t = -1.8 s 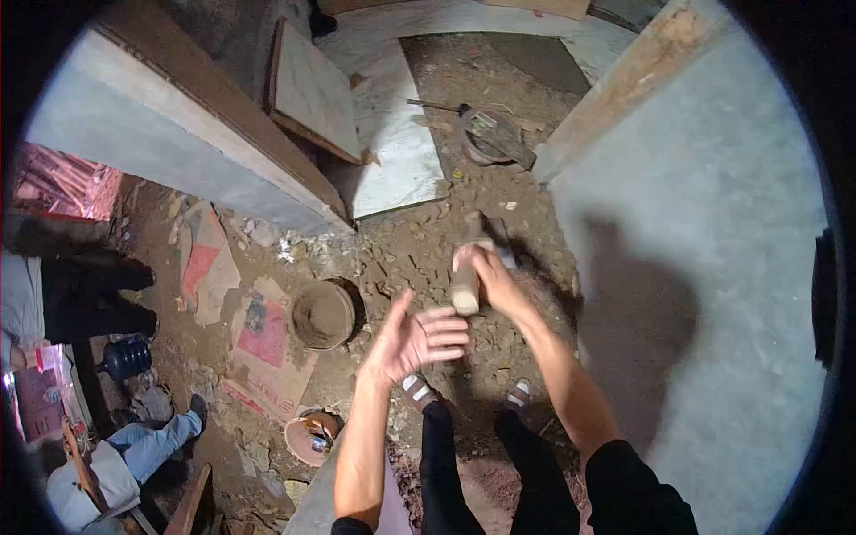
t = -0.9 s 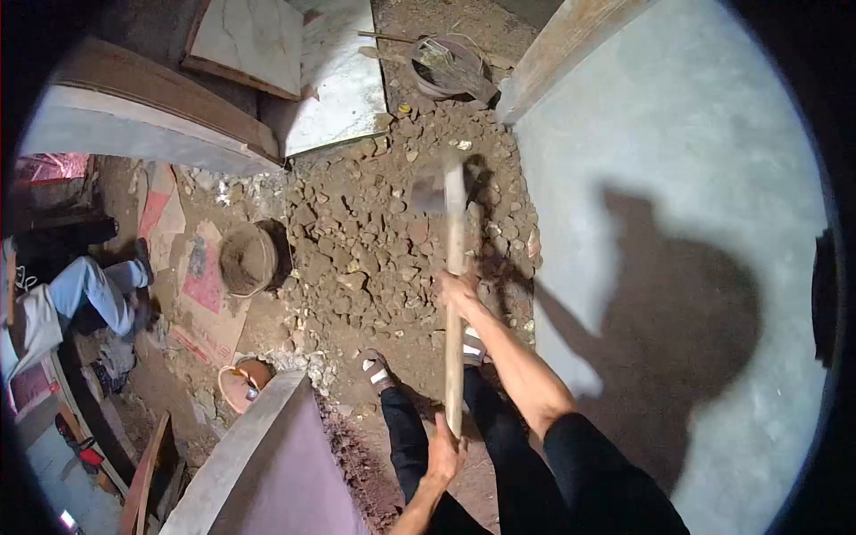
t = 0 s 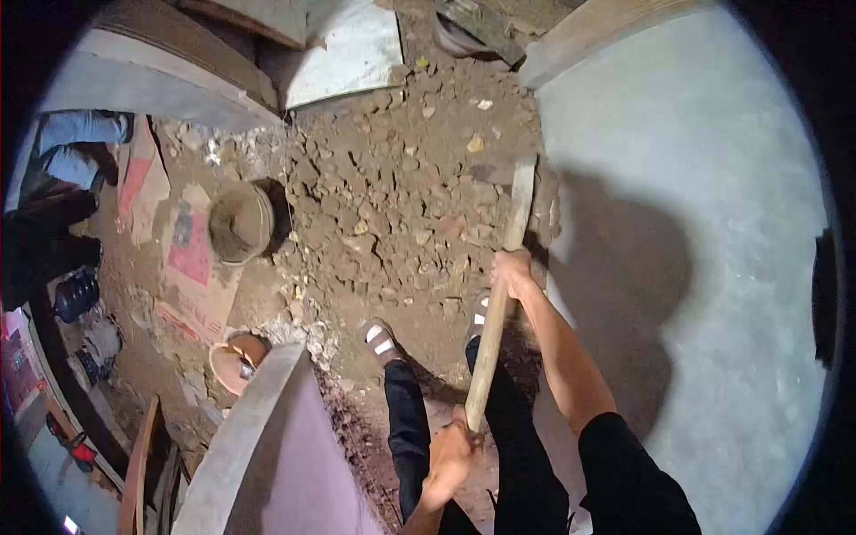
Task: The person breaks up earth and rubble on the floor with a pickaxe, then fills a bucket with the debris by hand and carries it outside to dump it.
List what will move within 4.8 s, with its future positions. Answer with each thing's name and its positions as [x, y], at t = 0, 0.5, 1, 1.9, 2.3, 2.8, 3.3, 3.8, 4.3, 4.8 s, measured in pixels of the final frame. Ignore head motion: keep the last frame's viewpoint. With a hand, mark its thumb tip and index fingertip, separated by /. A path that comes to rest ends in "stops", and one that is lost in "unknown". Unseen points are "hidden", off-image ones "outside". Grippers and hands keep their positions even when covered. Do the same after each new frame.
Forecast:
wooden-handled hoe: [512, 243] [515, 235] [485, 133] [443, 165] [423, 170] [399, 168] [416, 187] [411, 186] [399, 251] [427, 256]
left hand: [478, 439]/[464, 424] [451, 428]/[443, 409] [476, 298]/[468, 285] [434, 316]/[426, 306] [424, 337]/[410, 319] [424, 330]/[411, 315] [458, 371]/[444, 357] [434, 337]/[415, 316] [424, 442]/[411, 422] [374, 472]/[359, 440]
right hand: [495, 257]/[498, 261] [489, 252]/[490, 250] [468, 125]/[479, 117] [440, 161]/[452, 148] [413, 178]/[418, 162] [381, 175]/[393, 158] [415, 204]/[420, 202] [417, 167]/[417, 172] [403, 251]/[402, 255] [426, 221]/[438, 222]

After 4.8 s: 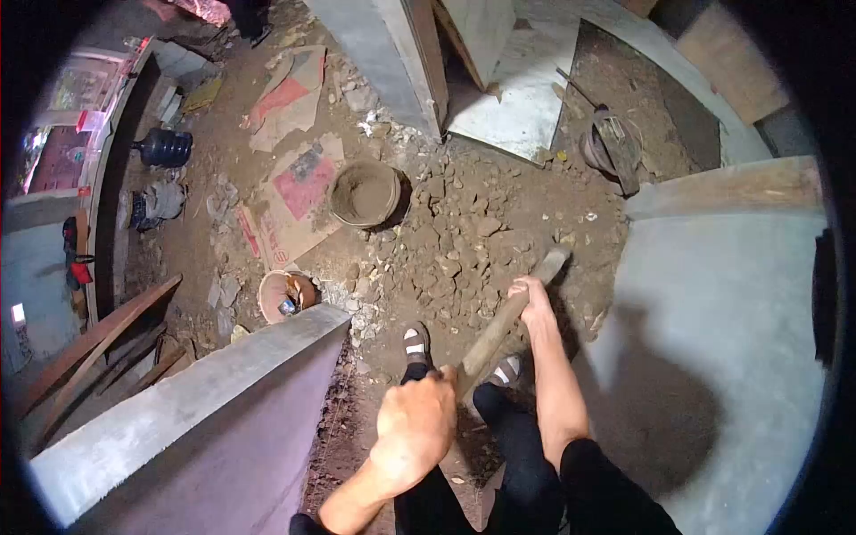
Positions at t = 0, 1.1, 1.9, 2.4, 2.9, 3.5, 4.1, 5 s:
wooden-handled hoe: [522, 297] [364, 237] [476, 244] [462, 280] [439, 259] [314, 241] [433, 205] [450, 301]
left hand: [440, 402]/[439, 378] [323, 393]/[318, 382] [455, 381]/[447, 377] [422, 415]/[410, 394] [319, 338]/[320, 318] [263, 389]/[253, 366] [406, 346]/[402, 345] [441, 446]/[427, 431]
right hand: [519, 277]/[527, 282] [348, 245]/[356, 244] [480, 231]/[480, 239] [471, 262]/[469, 267] [475, 236]/[482, 243] [336, 219]/[337, 225] [431, 196]/[437, 200] [451, 292]/[452, 297]

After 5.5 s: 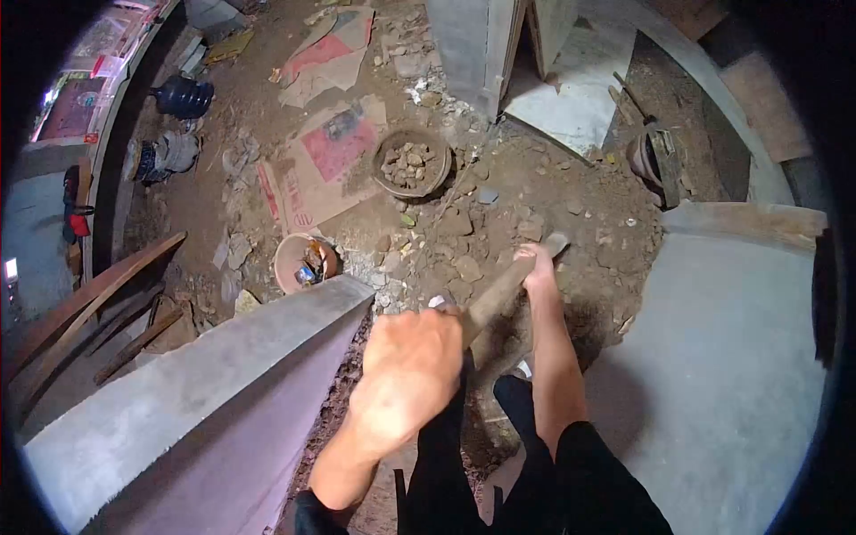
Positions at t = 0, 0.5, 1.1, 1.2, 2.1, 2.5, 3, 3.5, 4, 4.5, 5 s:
wooden-handled hoe: [519, 273] [450, 213] [415, 209] [436, 209] [535, 296] [567, 314] [596, 351] [558, 337] [418, 233] [468, 222] [562, 268]
left hand: [444, 355]/[441, 335] [250, 322]/[248, 295] [352, 376]/[347, 364] [366, 381]/[362, 369] [499, 446]/[493, 430] [548, 466]/[533, 454] [579, 475]/[569, 468] [515, 464]/[515, 447] [312, 398]/[297, 380] [381, 392]/[379, 375] [573, 360]/[561, 346]
right hand: [525, 241]/[531, 246] [469, 185]/[480, 194] [393, 204]/[395, 207] [406, 208]/[410, 212] [522, 289]/[535, 278] [555, 299]/[554, 301] [588, 317]/[592, 321] [554, 302]/[560, 312] [421, 202]/[423, 210] [451, 220]/[455, 220] [551, 270]/[548, 272]

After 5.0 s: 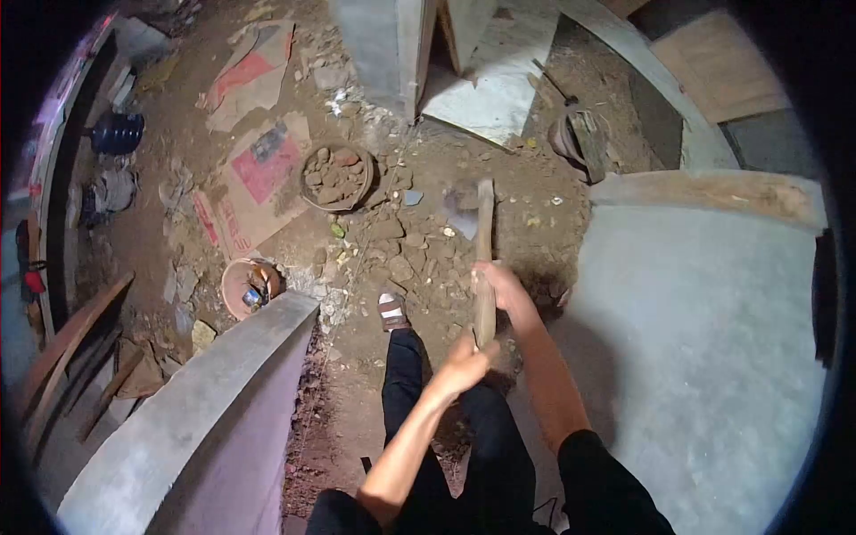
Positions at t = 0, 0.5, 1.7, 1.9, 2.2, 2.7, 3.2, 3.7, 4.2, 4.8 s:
wooden-handled hoe: [484, 261] [480, 223] [486, 190] [486, 190] [486, 190] hidden hidden hidden hidden hidden
muddy bucket with wire handle: [337, 178] [337, 178] [336, 175] [326, 168] [255, 161] hidden hidden hidden hidden hidden
left hand: [498, 346]/[488, 334] [440, 332]/[446, 327] [347, 204]/[341, 197] [321, 170]/[319, 176] [237, 162]/[228, 165] unknown
right hand: [473, 264]/[471, 266] [504, 212]/[479, 215] [362, 209]/[361, 215] [345, 190]/[345, 195] [320, 184]/[325, 193] unknown

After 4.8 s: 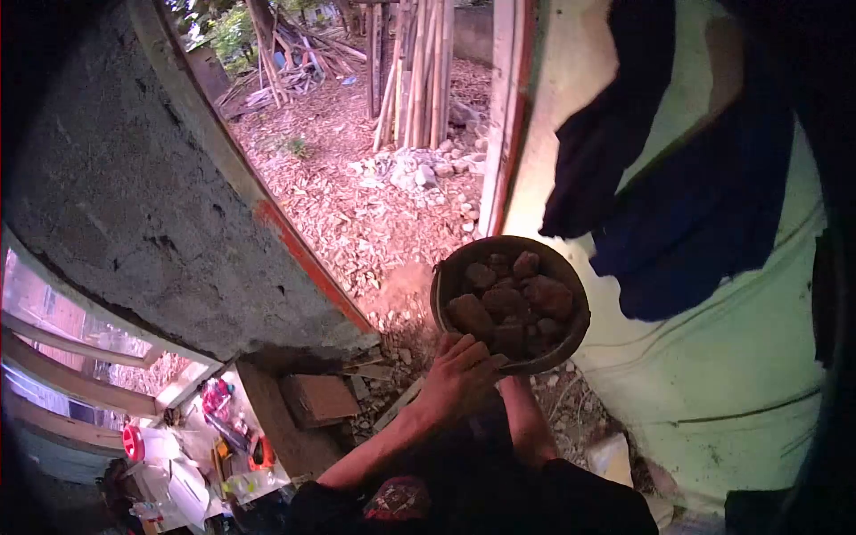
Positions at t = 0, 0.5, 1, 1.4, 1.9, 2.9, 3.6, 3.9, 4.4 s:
muddy bucket with wire handle: [511, 305] [424, 153] [351, 148] [271, 192] [245, 186] [319, 176] [378, 257] [424, 332] [500, 452]
left hand: [493, 383]/[501, 362] [426, 167]/[423, 154] [358, 150]/[351, 140] [266, 220]/[268, 221] [244, 217]/[244, 219] [335, 169]/[328, 164] [402, 225]/[397, 228] [436, 300]/[438, 304] [503, 460]/[505, 461]

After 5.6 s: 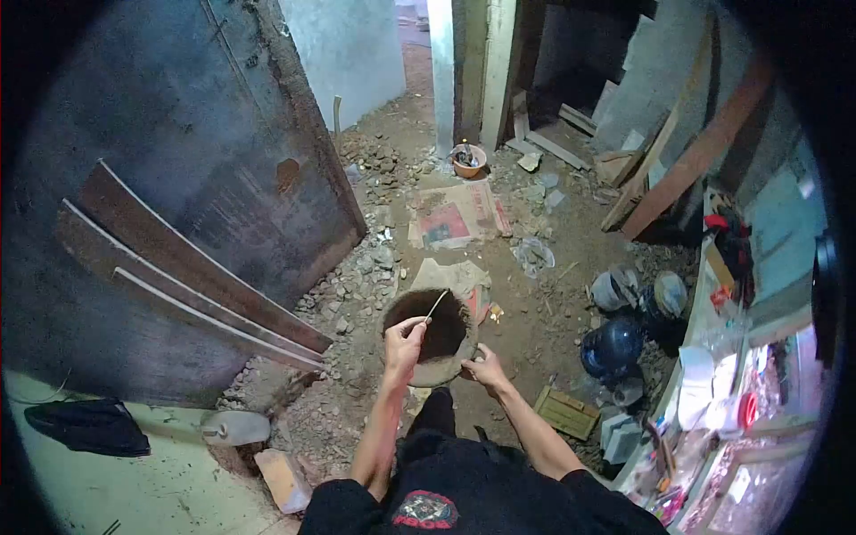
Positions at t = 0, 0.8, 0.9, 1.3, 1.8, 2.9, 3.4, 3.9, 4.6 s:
muddy bucket with wire handle: [428, 336] [412, 140] [412, 119] [396, 94] [365, 76] [346, 73] [371, 90] [389, 115] [403, 185]
left hand: [424, 324]/[430, 319] [426, 131]/[425, 130] [425, 114]/[424, 114] [407, 84]/[407, 83] [375, 60]/[373, 62] [344, 56]/[345, 60] [369, 74]/[369, 78] [388, 100]/[386, 105] [404, 167]/[404, 177]
right hand: [464, 360]/[470, 345] [439, 161]/[442, 157] [439, 135]/[443, 133] [422, 107]/[423, 104] [389, 84]/[392, 85] [356, 72]/[360, 74] [374, 87]/[373, 93] [388, 106]/[382, 116] [396, 166]/[395, 174]

